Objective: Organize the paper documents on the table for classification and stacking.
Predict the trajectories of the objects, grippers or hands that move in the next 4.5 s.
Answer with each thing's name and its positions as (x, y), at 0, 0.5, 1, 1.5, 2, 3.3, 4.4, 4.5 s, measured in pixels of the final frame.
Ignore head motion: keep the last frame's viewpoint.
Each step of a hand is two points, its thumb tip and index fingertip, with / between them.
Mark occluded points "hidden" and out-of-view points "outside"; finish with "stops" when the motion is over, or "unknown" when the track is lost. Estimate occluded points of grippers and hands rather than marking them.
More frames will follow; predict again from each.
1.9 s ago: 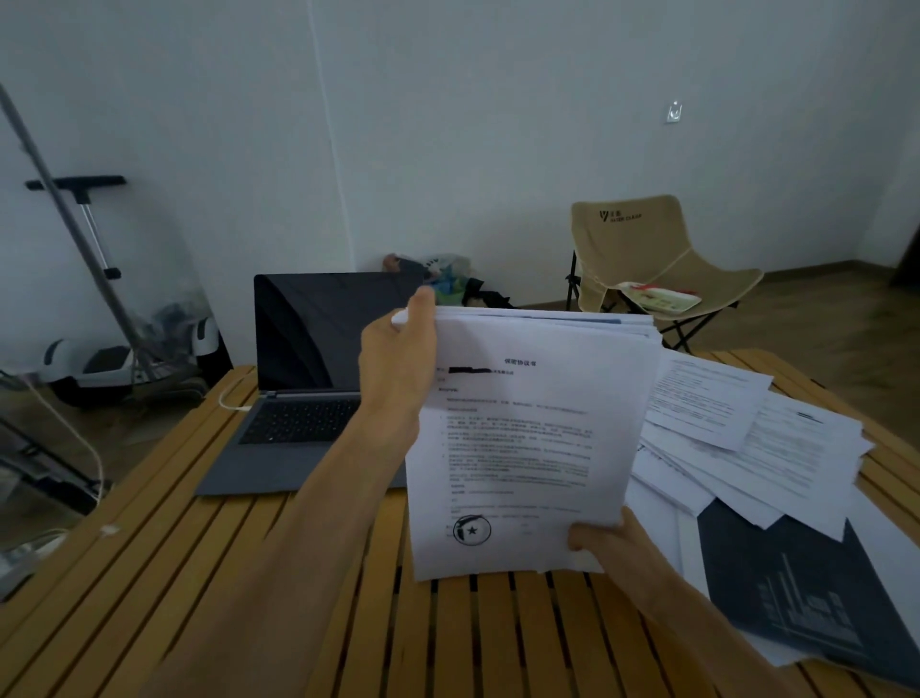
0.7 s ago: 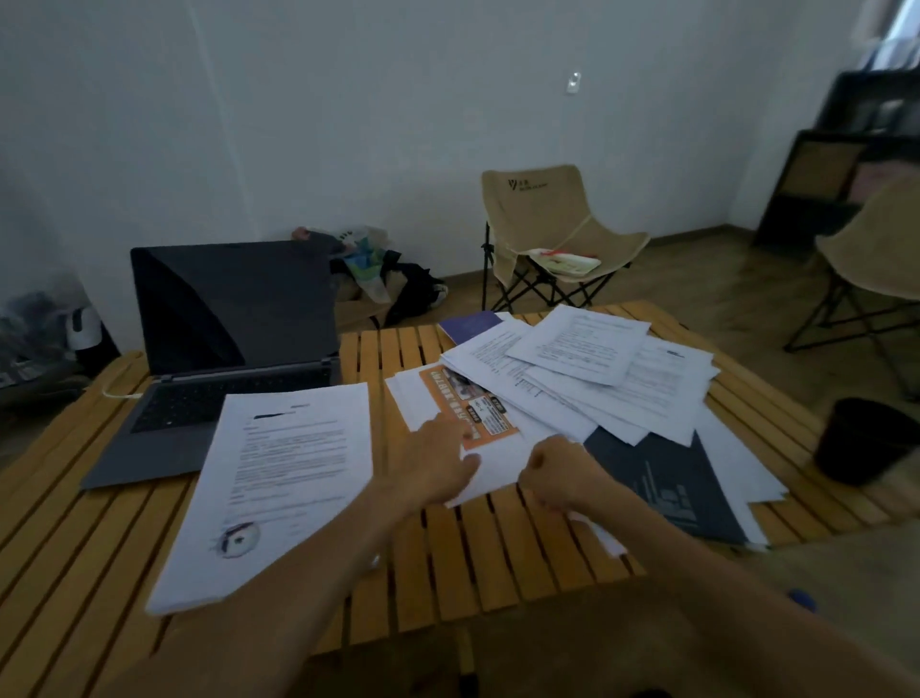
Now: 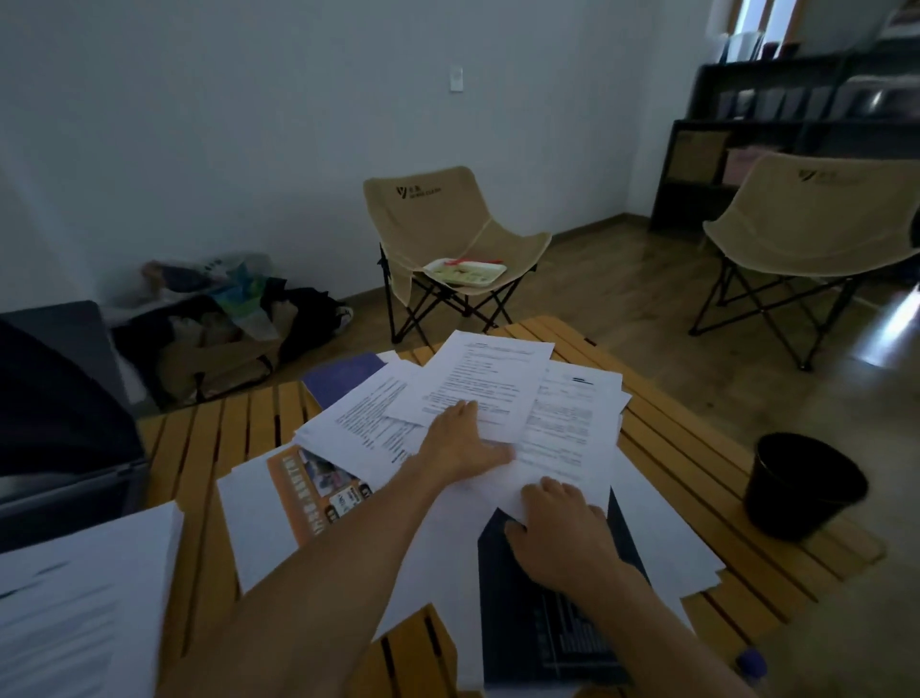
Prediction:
printed text sheet: (474, 384) (496, 451) (387, 594) (321, 624) (321, 625) outside hidden hidden
resume sheet with portrait: (561, 429) (561, 429) (561, 429) (561, 429) (541, 417) (326, 584) (348, 620) (349, 618)
printed form sheet: hidden hidden hidden hidden hidden (507, 450) (517, 433) (520, 435)
left hand: (518, 449)/(478, 409) (470, 569)/(485, 554) (322, 531)/(324, 514) (268, 609)/(260, 572) (271, 602)/(251, 563) (191, 556)/(244, 549) (264, 599)/(263, 564) (264, 598)/(262, 565)
right hand: (510, 516)/(524, 511) (571, 467)/(557, 476) (469, 539)/(448, 505) (558, 480)/(589, 478) (581, 472)/(600, 452) (432, 596)/(411, 570) (557, 464)/(561, 460) (565, 467)/(572, 472)

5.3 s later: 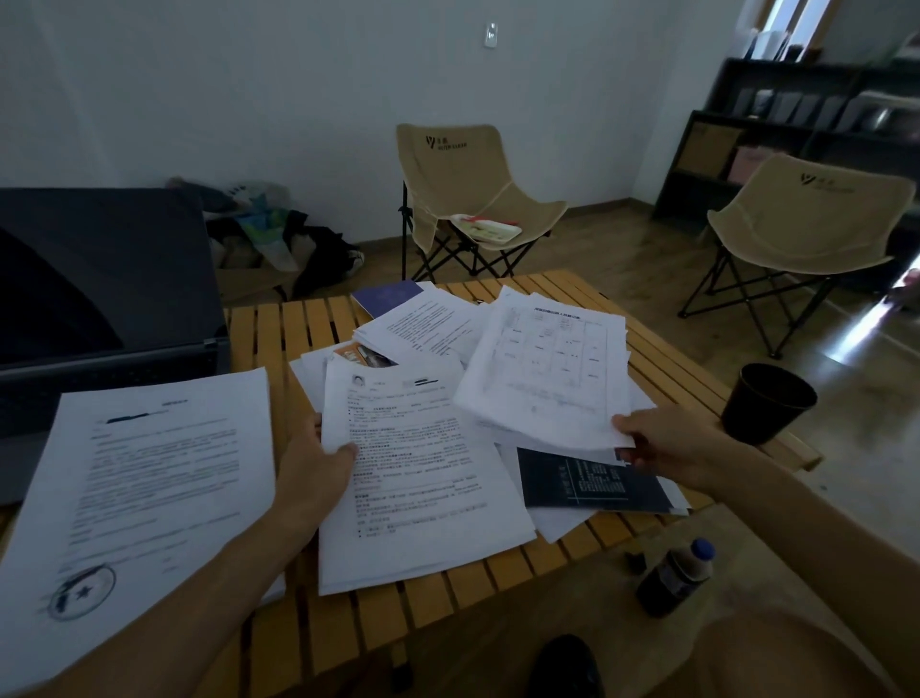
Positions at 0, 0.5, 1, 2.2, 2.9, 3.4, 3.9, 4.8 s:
printed form sheet: (549, 370) (549, 390) (555, 432) (426, 458) (424, 457) (428, 458) (421, 469) hidden
printed form sheet: hidden (564, 324) (564, 324) (564, 324) (569, 397) (566, 397) (549, 272) (424, 455)
left hand: (355, 441)/(337, 419) (364, 431)/(347, 395) (367, 432)/(339, 386) (356, 423)/(355, 419) (350, 427)/(352, 417) (353, 427)/(355, 419) (346, 428)/(360, 420) (353, 426)/(349, 397)
right hand: (613, 427)/(611, 434) (526, 328)/(529, 322) (507, 311)/(521, 336) (440, 318)/(451, 323) (554, 351)/(563, 355) (571, 323)/(573, 319) (540, 115)/(532, 146) (559, 373)/(600, 374)

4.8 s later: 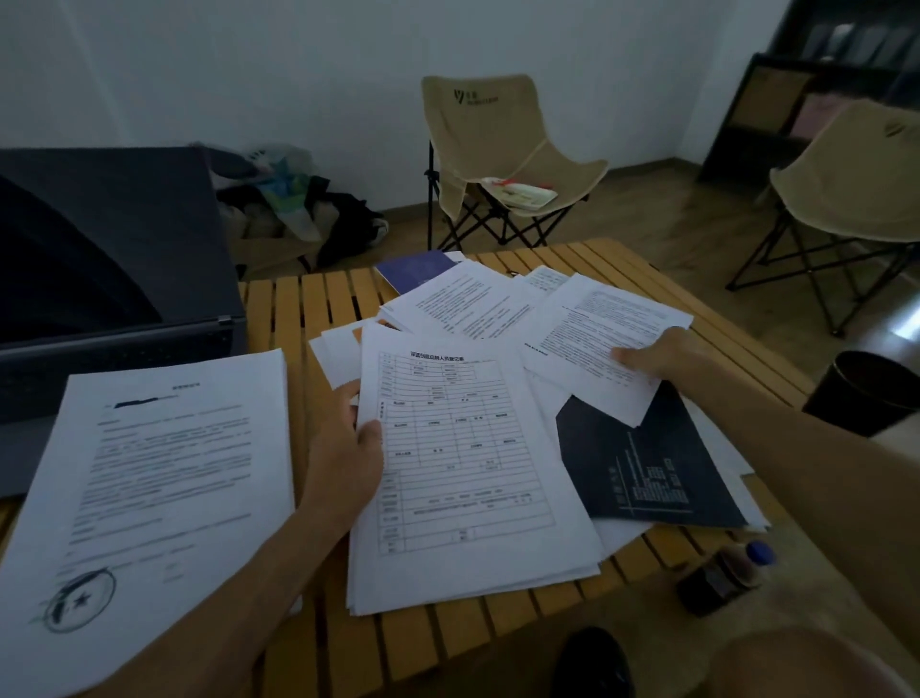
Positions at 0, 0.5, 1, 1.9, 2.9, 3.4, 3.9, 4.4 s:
printed form sheet: (457, 461) (462, 462) (415, 445) (373, 485) (362, 503) stops
bunch of dense text sheets: (601, 338) (588, 336) (585, 334) (592, 316) (539, 400) (561, 273) (448, 281) (368, 400)
left hand: (377, 417)/(372, 384) (376, 418)/(372, 379) (327, 393)/(324, 337) (337, 412)/(317, 378) (477, 429)/(476, 424) (484, 281)/(423, 229) (338, 289)/(322, 254) (281, 397)/(254, 375)
right hand: (605, 357)/(650, 357) (602, 346)/(627, 333) (566, 411)/(614, 379) (597, 389)/(592, 383) (605, 333)/(610, 343) (589, 117)/(586, 143) (508, 240)/(489, 227) (429, 386)/(434, 367)

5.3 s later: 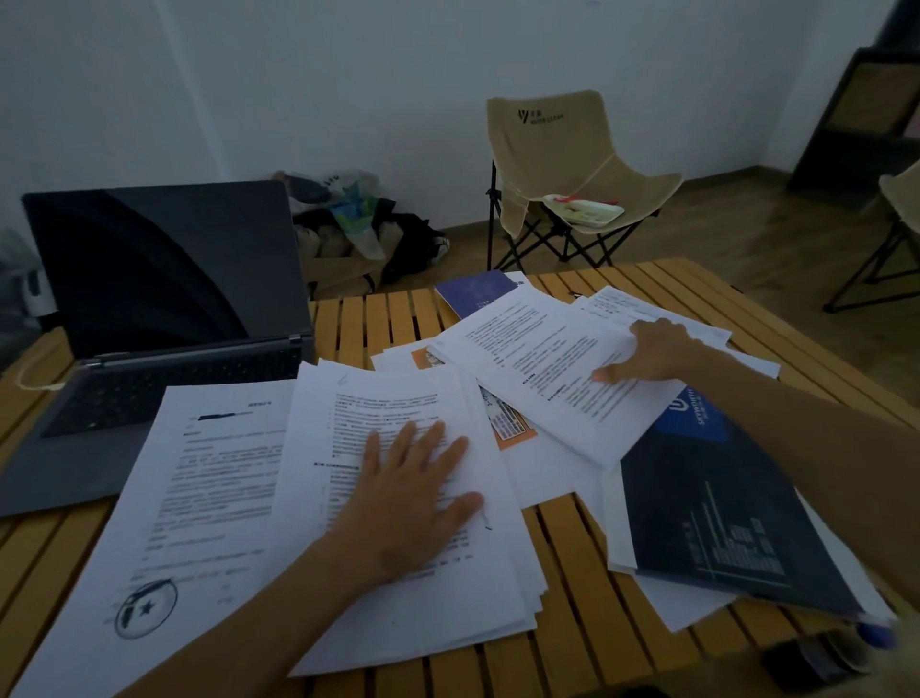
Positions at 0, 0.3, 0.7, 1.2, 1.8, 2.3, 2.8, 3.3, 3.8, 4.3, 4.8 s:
text sheet with bold headings: (553, 367) (552, 371) (627, 366) (470, 395) (432, 476) (432, 476) (432, 476) hidden hidden hidden hidden
faintly printed sheet: hidden hidden (526, 391) (526, 391) (561, 380) (576, 371) (486, 407) (435, 481) stops
highlighted resume with gray header: hidden hidden hidden hidden hidden hidden (591, 388) (591, 388) (558, 384) (556, 375) (409, 572)
left hand: (475, 494)/(461, 430) (482, 493)/(467, 430) (482, 493)/(467, 432) (430, 356)/(420, 324) (472, 494)/(466, 436) (472, 495)/(466, 434) (412, 372)/(399, 333) (479, 503)/(469, 439) (460, 510)/(461, 442) (468, 450)/(458, 430) (375, 454)/(363, 403)
right hand: (584, 373)/(629, 335) (589, 381)/(627, 366) (684, 380)/(712, 362) (562, 440)/(552, 422) (596, 402)/(652, 372) (649, 355)/(662, 357) (601, 385)/(583, 390) (554, 429)/(551, 436) (599, 398)/(640, 375) (631, 351)/(625, 340) (548, 428)/(548, 417)

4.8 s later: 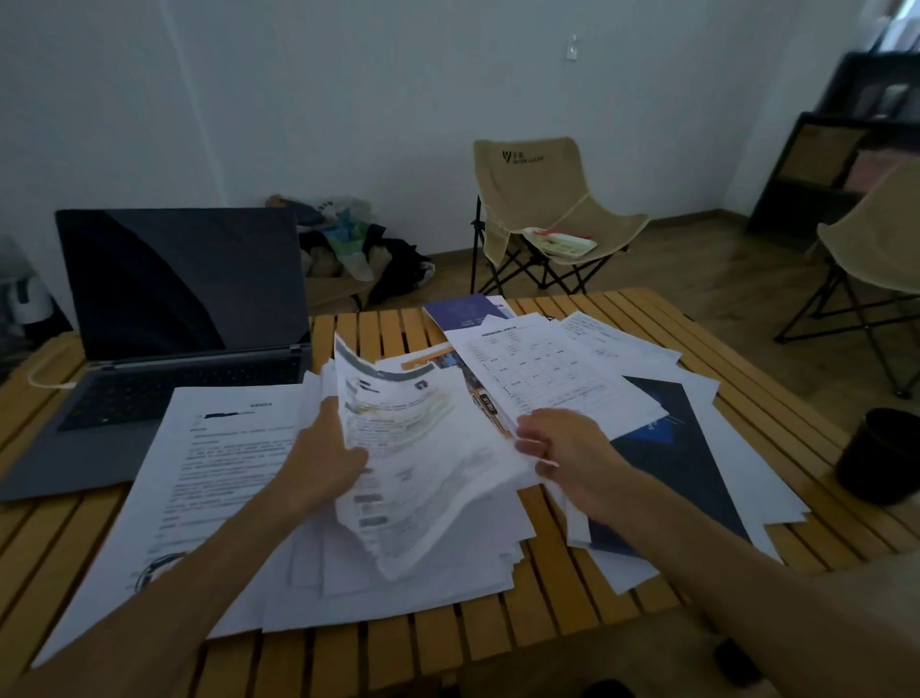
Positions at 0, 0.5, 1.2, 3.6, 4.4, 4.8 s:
highlighted resume with gray header: (424, 453) (349, 461) stops
bunch of form sheets: (549, 374) (547, 373) (454, 440) (496, 413) (497, 383) (455, 411)
white sheet with blank back: hidden hidden hidden (442, 425) (386, 415) (378, 417)
left hand: (370, 446)/(360, 402) (462, 472)/(440, 425) (412, 440)/(410, 425) (440, 349)/(463, 366) (355, 343)/(360, 372) (356, 354)/(386, 348)
right hand: (519, 424)/(520, 416) (528, 430)/(572, 396) (484, 451)/(504, 422) (550, 402)/(552, 419) (563, 396)/(549, 400) (500, 406)/(472, 411)

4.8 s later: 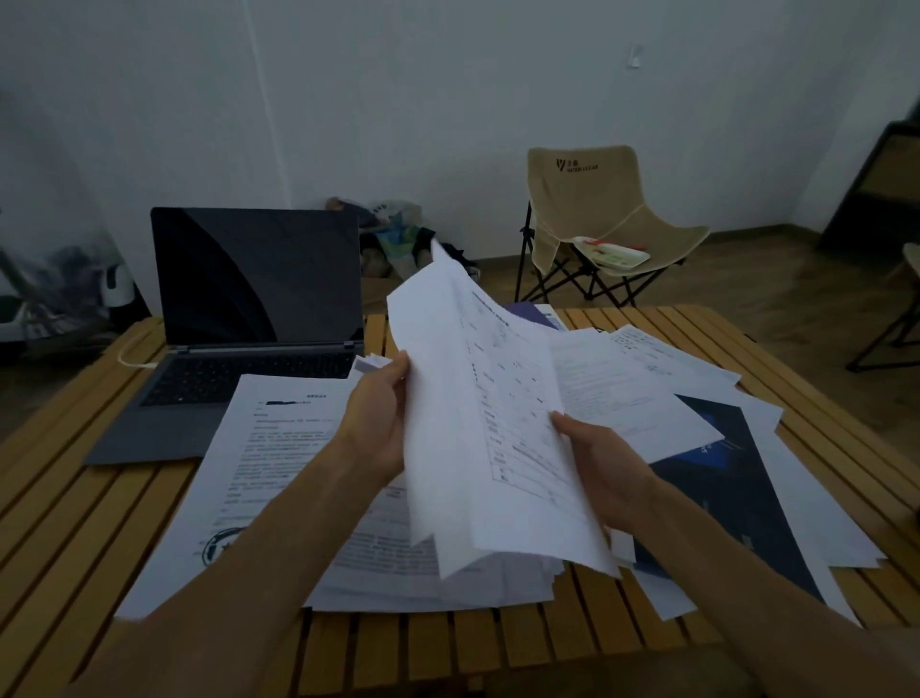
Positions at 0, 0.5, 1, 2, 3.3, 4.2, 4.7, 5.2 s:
bunch of form sheets: (503, 417) (576, 467) (663, 369) (492, 405) (493, 430) (462, 385) (435, 370) (436, 463)
white sheet with blank back: (428, 417) (394, 437) (447, 401) (418, 344) hidden hidden hidden hidden
left hand: (411, 355)/(439, 351) (349, 355)/(342, 368) (473, 338)/(498, 344) (413, 365)/(438, 363) (389, 332)/(381, 330) (392, 365)/(382, 340) (365, 368)/(357, 367) (371, 466)/(355, 440)
right hand: (548, 416)/(518, 419) (613, 452)/(609, 439) (733, 373)/(723, 353) (551, 385)/(544, 380) (559, 370)/(572, 365) (517, 413)/(507, 383) (498, 409)/(493, 385) (481, 465)/(501, 440)

